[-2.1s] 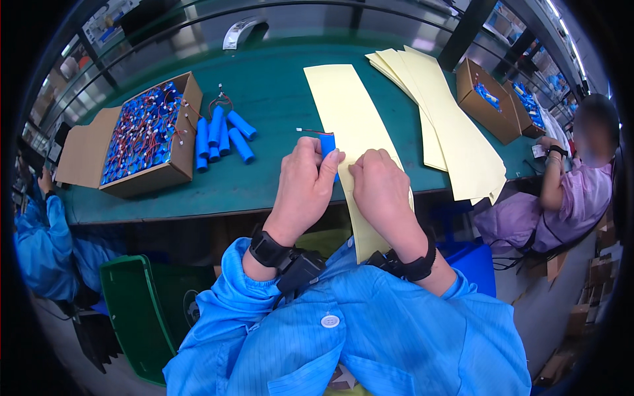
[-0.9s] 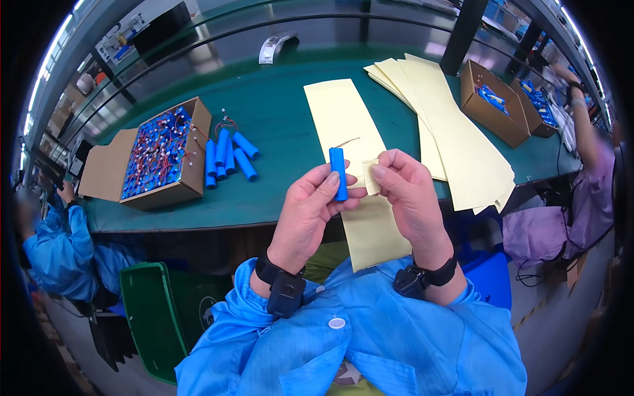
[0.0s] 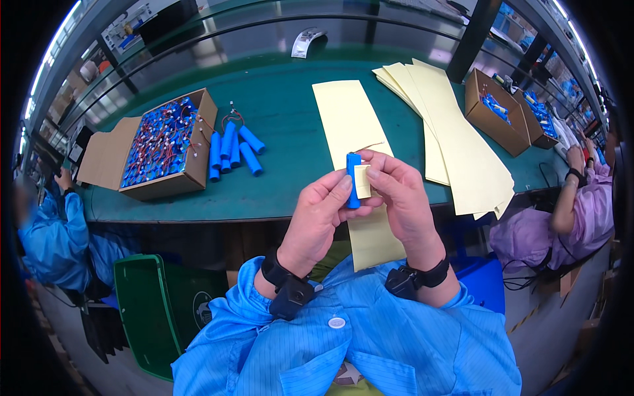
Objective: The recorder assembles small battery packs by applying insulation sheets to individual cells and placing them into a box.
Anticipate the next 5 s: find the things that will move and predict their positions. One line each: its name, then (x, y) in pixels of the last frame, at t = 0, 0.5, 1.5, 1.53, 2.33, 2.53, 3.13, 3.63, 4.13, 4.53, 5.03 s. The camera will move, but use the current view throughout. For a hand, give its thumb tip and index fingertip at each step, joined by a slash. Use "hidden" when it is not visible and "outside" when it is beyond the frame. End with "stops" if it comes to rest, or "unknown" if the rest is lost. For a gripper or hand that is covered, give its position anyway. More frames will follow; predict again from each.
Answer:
long yellow insulation sticker sheet: (361, 146) (361, 146) (361, 146) (361, 146) (363, 167) (362, 165) (354, 155) (342, 166) (262, 108) (363, 153) (362, 155)
blue battery cell with wire: (353, 180) (371, 186) hidden hidden hidden hidden hidden hidden hidden hidden hidden
blue battery cell with wire: (252, 140) (252, 140) hidden hidden (311, 168) (331, 153) (335, 158) (347, 220) (145, 165) (295, 148) (348, 108)
small yellow insulation sticker: (363, 181) (373, 190) hidden hidden hidden hidden hidden hidden hidden hidden hidden
left hand: (349, 177)/(367, 171) (370, 196)/(380, 198) (273, 130)/(252, 135) (272, 129)/(253, 133) (317, 163)/(321, 169) (340, 159)/(342, 161) (346, 166)/(338, 171) (371, 229)/(372, 228) (162, 145)/(145, 156) (290, 145)/(298, 152) (354, 108)/(356, 122)
right hand: (374, 170)/(367, 176) (385, 173)/(352, 175) (503, 110)/(503, 105) (503, 109)/(503, 106) (395, 188)/(402, 166) (396, 177)/(401, 159) (390, 189)/(398, 172) (391, 176)/(375, 152) (376, 90)/(379, 81) (381, 150)/(388, 135) (382, 129)/(377, 119)

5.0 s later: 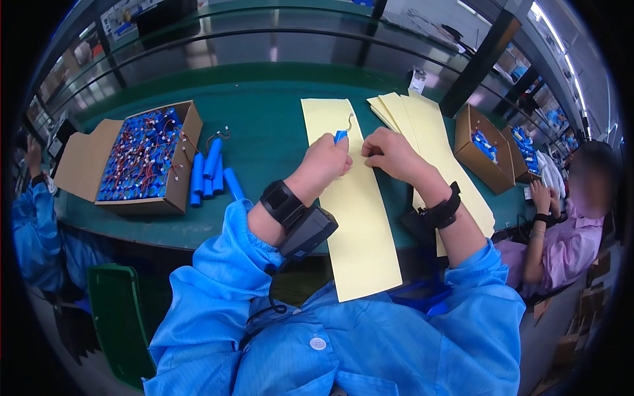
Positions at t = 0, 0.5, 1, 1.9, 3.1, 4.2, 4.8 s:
blue battery cell with wire: (341, 140) (345, 145) (347, 144) (332, 201) (387, 240) hidden hidden
blue battery cell with wire: hidden hidden hidden hidden hidden (298, 164) (325, 155)
small yellow insulation sticker: hidden hidden (367, 171) (349, 205) (389, 240) hidden hidden
left hand: (346, 140)/(346, 153) (347, 147)/(340, 157) (350, 147)/(340, 156) (327, 192)/(350, 198) (379, 238)/(408, 249) (298, 156)/(311, 162) (335, 156)/(327, 162)
right hand: (371, 161)/(367, 150) (372, 162)/(376, 162) (377, 164)/(377, 162) (361, 192)/(365, 191) (422, 213)/(381, 226) (367, 171)/(367, 158) (361, 159)/(366, 158)

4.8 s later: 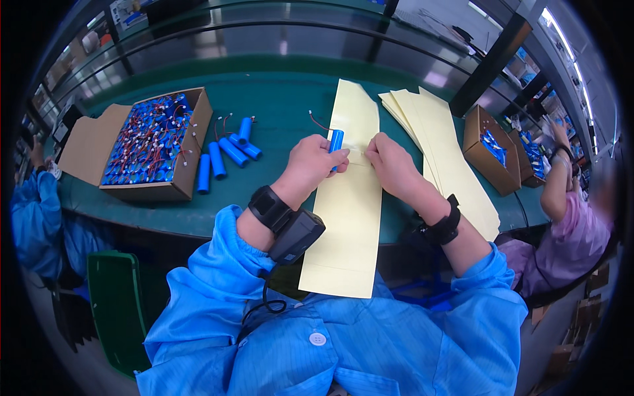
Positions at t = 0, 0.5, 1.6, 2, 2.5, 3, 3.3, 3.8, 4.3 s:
long yellow insulation sticker sheet: (351, 185) (349, 192) (349, 192) (349, 192) (349, 192) (349, 192) (349, 192) (348, 195) (357, 198)
blue battery cell with wire: (335, 148) (342, 162) (341, 172) (384, 197) (440, 188) hidden hidden hidden hidden
blue battery cell with wire: (245, 130) (245, 130) (245, 130) (245, 130) (245, 130) (275, 141) (293, 148) (322, 161) (332, 156)
small yellow insulation sticker: (357, 154) (370, 169) (356, 169) (392, 203) (440, 190) hidden hidden hidden hidden
left hand: (345, 150)/(337, 155) (344, 151)/(353, 165) (350, 178)/(348, 158) (392, 210)/(394, 183) (387, 201)/(394, 189) (259, 118)/(236, 125) (252, 120)/(242, 120) (332, 145)/(329, 150) (335, 162)/(333, 164)
right hand: (370, 154)/(375, 153) (380, 159)/(385, 157) (368, 166)/(380, 143) (399, 189)/(368, 181) (468, 181)/(445, 165) (497, 145)/(497, 137) (437, 145)/(433, 131) (356, 161)/(361, 156) (363, 154)/(368, 155)

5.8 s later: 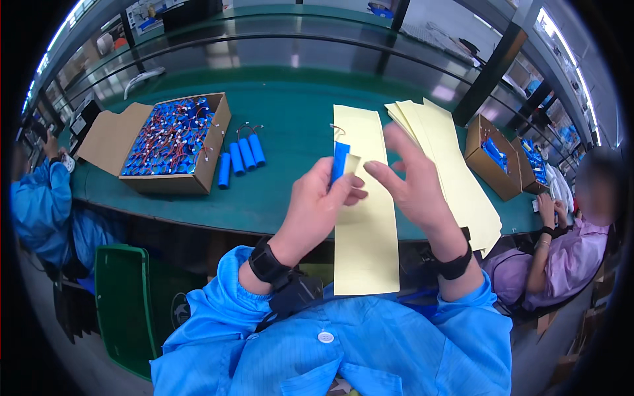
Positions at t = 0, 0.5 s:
blue battery cell with wire: (339, 165) (406, 203)
small yellow insulation sticker: (352, 165) (409, 202)
left hand: (353, 175)/(357, 168) (394, 208)/(421, 211)
right hand: (373, 157)/(383, 132) (428, 183)/(395, 186)

